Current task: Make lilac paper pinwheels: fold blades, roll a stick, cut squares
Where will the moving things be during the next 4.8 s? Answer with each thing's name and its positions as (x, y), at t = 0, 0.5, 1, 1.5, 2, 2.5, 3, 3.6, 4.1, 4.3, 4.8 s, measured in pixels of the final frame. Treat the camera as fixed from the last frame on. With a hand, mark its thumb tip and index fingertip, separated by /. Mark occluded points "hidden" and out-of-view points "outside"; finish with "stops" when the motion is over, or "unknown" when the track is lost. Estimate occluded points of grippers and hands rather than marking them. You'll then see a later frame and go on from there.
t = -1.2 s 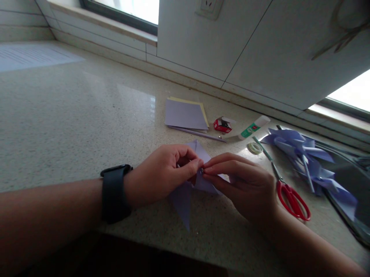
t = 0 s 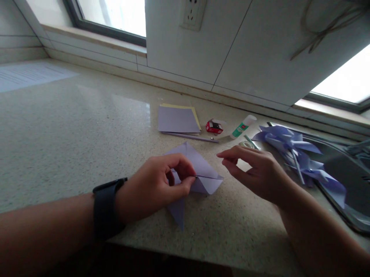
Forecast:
lilac paper pinwheel: (190, 174) (189, 170) (195, 166) (198, 165) (196, 165) (194, 160) (193, 160) (199, 164) stops
left hand: (193, 181)/(193, 180) (191, 190)/(194, 189) (190, 187)/(194, 187) (188, 177)/(191, 175) (188, 176)/(190, 174) (189, 177)/(191, 175) (190, 178)/(191, 178) (187, 181)/(193, 178) (190, 181)/(196, 179) (190, 181)/(196, 181) (190, 183)/(199, 183)
right hand: (224, 164)/(218, 160) (222, 173)/(216, 172) (226, 168)/(224, 167) (219, 166)/(219, 166) (216, 163)/(218, 163) (218, 167)/(216, 161) (213, 164)/(208, 162) (213, 171)/(217, 168) (213, 174)/(210, 176) (212, 176)/(208, 179) (212, 181)/(205, 181)

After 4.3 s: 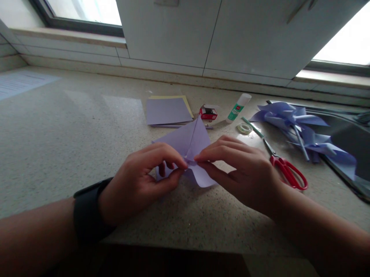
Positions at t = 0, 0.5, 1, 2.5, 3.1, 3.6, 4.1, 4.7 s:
lilac paper pinwheel: (188, 151) (189, 151) (190, 150) (186, 157) (185, 169) (191, 176) (194, 184) (190, 200)
left hand: (179, 171)/(185, 171) (179, 173)/(187, 172) (179, 173)/(186, 172) (183, 173)/(186, 171) (190, 197)/(195, 202) (193, 216)/(205, 224) (187, 197)/(197, 203) (181, 194)/(188, 195)
right hand: (201, 163)/(197, 166) (202, 168)/(193, 169) (201, 171)/(193, 173) (195, 176)/(196, 175) (208, 126)/(200, 129) (189, 139)/(186, 148) (201, 148)/(189, 146) (202, 171)/(198, 169)

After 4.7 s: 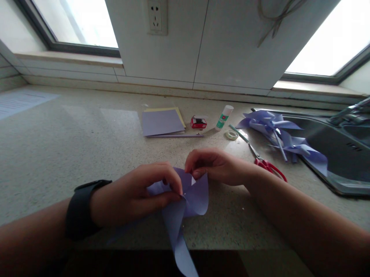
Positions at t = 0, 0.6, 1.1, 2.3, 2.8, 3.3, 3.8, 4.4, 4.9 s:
lilac paper pinwheel: (182, 202) (181, 201) (181, 191) (180, 189) (177, 188) (174, 194) (191, 221) (183, 213) (178, 184)
left hand: (174, 197)/(179, 197) (174, 197)/(180, 198) (174, 189)/(180, 189) (175, 189)/(181, 187) (175, 191)/(180, 185) (176, 198)/(178, 188) (190, 241)/(185, 239) (182, 225)/(177, 222) (178, 187)/(167, 197)
right hand: (192, 176)/(188, 174) (190, 181)/(193, 182) (189, 181)/(190, 180) (190, 187)/(190, 189) (189, 191)/(189, 190) (192, 156)/(195, 161) (176, 181)/(171, 154) (186, 181)/(177, 175) (192, 194)/(191, 184)

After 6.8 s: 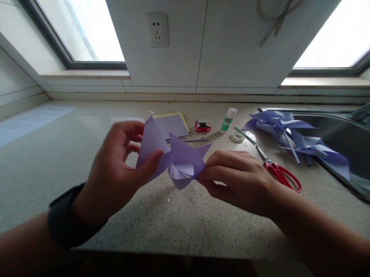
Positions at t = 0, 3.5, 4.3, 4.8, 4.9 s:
lilac paper pinwheel: (175, 158) (183, 170) (188, 153) (187, 164) (188, 165)
left hand: (160, 153)/(152, 131) (167, 180)/(180, 183) (183, 192)/(179, 155) (188, 188)/(189, 169) (188, 188)/(190, 171)
right hand: (203, 181)/(202, 181) (190, 189)/(191, 186) (203, 167)/(207, 169) (199, 170)/(201, 170) (201, 170)/(202, 170)

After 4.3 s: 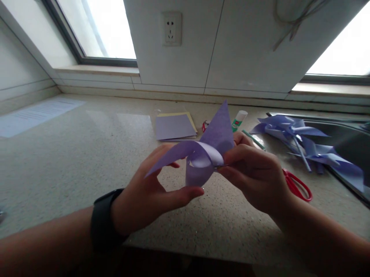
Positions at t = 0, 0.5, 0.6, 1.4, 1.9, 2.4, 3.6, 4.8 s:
lilac paper pinwheel: (201, 152) (199, 164) (201, 165) (193, 166) (196, 170) (197, 171) (199, 177) (240, 179)
left hand: (194, 191)/(192, 154) (200, 188)/(201, 169) (200, 188)/(204, 170) (188, 167)/(196, 168) (194, 171)/(205, 166) (195, 170)/(207, 167) (199, 183)/(210, 172) (213, 245)/(232, 213)
right hand: (216, 168)/(221, 170) (211, 170)/(215, 171) (213, 171)/(216, 171) (204, 176)/(203, 174) (205, 172)/(205, 171) (205, 173)/(207, 173) (211, 182)/(211, 185) unknown

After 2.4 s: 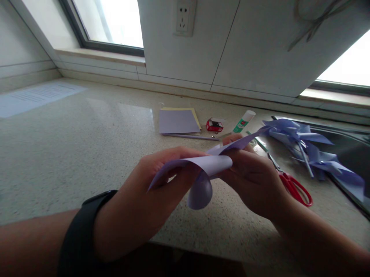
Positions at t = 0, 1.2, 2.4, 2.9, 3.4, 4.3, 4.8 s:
lilac paper pinwheel: (205, 167) (208, 174) (253, 179) (229, 156) (218, 152) (203, 155) (215, 144)
left hand: (205, 166)/(217, 164) (212, 180)/(223, 169) (220, 244)/(246, 214) (202, 198)/(229, 184) (202, 197)/(223, 187) (198, 154)/(197, 157) (191, 145)/(197, 140)
right hand: (212, 170)/(213, 170) (218, 180)/(219, 183) unknown

